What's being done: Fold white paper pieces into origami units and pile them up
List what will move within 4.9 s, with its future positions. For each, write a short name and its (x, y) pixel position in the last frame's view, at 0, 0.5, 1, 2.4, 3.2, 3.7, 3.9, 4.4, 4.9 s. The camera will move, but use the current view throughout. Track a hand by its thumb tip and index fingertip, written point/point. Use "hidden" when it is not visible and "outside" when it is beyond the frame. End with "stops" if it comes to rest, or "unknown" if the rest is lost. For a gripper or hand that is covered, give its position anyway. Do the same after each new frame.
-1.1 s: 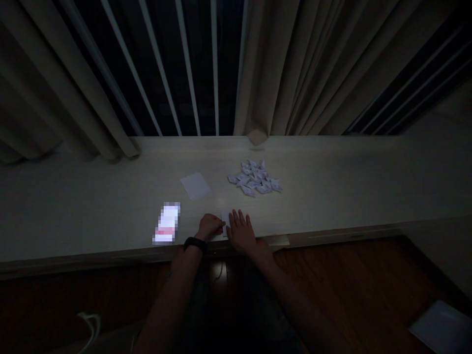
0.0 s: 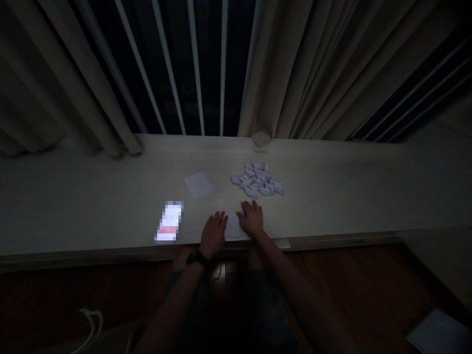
right hand: (239, 213)/(242, 204) (237, 216)/(237, 216) (234, 238)/(234, 236) (233, 213)/(233, 216) (235, 231)/(235, 235) (233, 211)/(234, 217) (232, 222)/(232, 226) (237, 234)/(233, 232) (235, 256)/(227, 243)

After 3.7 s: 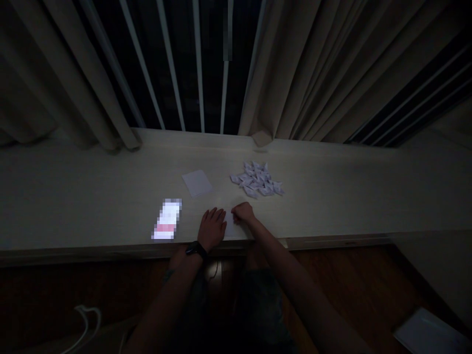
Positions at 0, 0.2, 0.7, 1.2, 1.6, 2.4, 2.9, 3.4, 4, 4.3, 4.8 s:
folded white paper: (231, 224) (231, 225) (229, 226) (227, 227) (227, 238) (232, 225) (228, 224) (230, 225) (230, 227) (230, 225) (231, 234)
left hand: (226, 223)/(228, 213) (226, 223)/(228, 213) (225, 223)/(227, 214) (223, 224)/(227, 217) (226, 249)/(229, 233) (223, 229)/(228, 229) (226, 223)/(223, 229) (224, 226)/(225, 225) (222, 221)/(222, 220) (224, 221)/(220, 223) (226, 227)/(225, 226)
right hand: (232, 210)/(234, 216) (231, 221)/(232, 226) (236, 234)/(233, 231) (234, 256)/(227, 242) (236, 244)/(229, 231) (235, 226)/(234, 225) (232, 225)/(231, 227) (235, 228)/(231, 224) (238, 227)/(232, 221) (238, 225)/(232, 220) (230, 225)/(229, 223)

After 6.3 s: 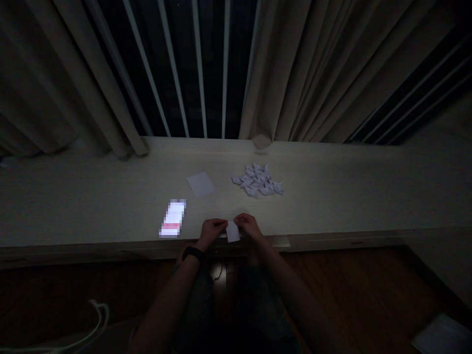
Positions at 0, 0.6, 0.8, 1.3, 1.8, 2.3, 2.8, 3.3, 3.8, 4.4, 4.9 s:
left hand: (227, 224)/(227, 223) (228, 224)/(226, 220) (228, 225)/(226, 222) (229, 225)/(228, 221) (229, 223)/(227, 222) (228, 223)/(227, 223) (227, 222)/(225, 220) (224, 219)/(222, 218) (231, 223)/(230, 226) (227, 221)/(227, 223) (225, 215)/(225, 217)
right hand: (235, 221)/(236, 221) (235, 220)/(235, 223) (234, 221)/(235, 224) (234, 222)/(236, 225) (234, 221)/(236, 225) (234, 221)/(236, 224) (232, 221)/(235, 225) (231, 224)/(235, 229) (232, 231)/(233, 233) (239, 231)/(237, 234) (246, 222)/(242, 223)

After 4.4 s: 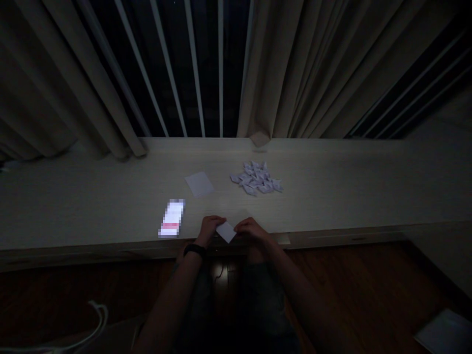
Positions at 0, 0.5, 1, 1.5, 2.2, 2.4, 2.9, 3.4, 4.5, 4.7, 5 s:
folded white paper: (226, 231) (226, 224) (227, 236) (228, 239) (232, 238) (233, 239) (231, 241) (228, 234) (229, 230) stops
left hand: (225, 220)/(225, 222) (223, 214)/(223, 217) (226, 227)/(227, 227) (226, 234)/(228, 234) (227, 229)/(226, 233) (227, 229)/(227, 234) (225, 229)/(223, 234) (222, 226)/(221, 230) (222, 224)/(225, 222) stops
right hand: (236, 230)/(235, 232) (243, 220)/(239, 221) (230, 226)/(229, 229) (232, 228)/(231, 232) (234, 230)/(233, 231) (233, 232)/(232, 233) (235, 235)/(236, 235) (230, 245)/(227, 232) unknown

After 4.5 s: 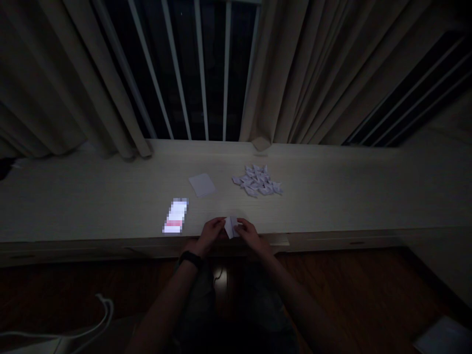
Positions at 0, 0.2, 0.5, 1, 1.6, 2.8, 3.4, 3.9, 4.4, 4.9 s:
left hand: (226, 221)/(228, 220) (223, 222)/(226, 217) (224, 222)/(225, 218) (226, 221)/(229, 218) (225, 223)/(230, 218) (226, 226)/(230, 219) (226, 227)/(229, 221) (226, 227)/(230, 222) (226, 227)/(230, 222) (230, 236)/(233, 226)

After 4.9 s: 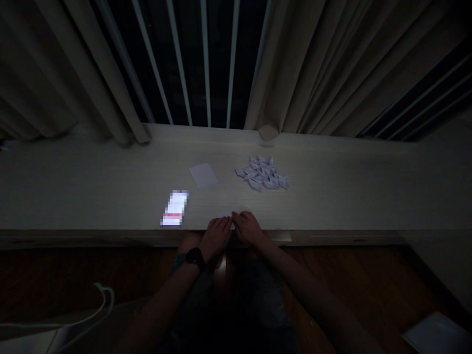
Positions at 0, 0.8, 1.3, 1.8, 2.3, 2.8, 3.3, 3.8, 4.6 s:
right hand: (237, 226)/(231, 215) (232, 219)/(227, 212) (237, 215)/(236, 213) (235, 211)/(237, 213) (237, 213)/(237, 213) (250, 217)/(249, 217) (238, 211)/(237, 213) (237, 212)/(234, 212) (247, 232)/(244, 217)

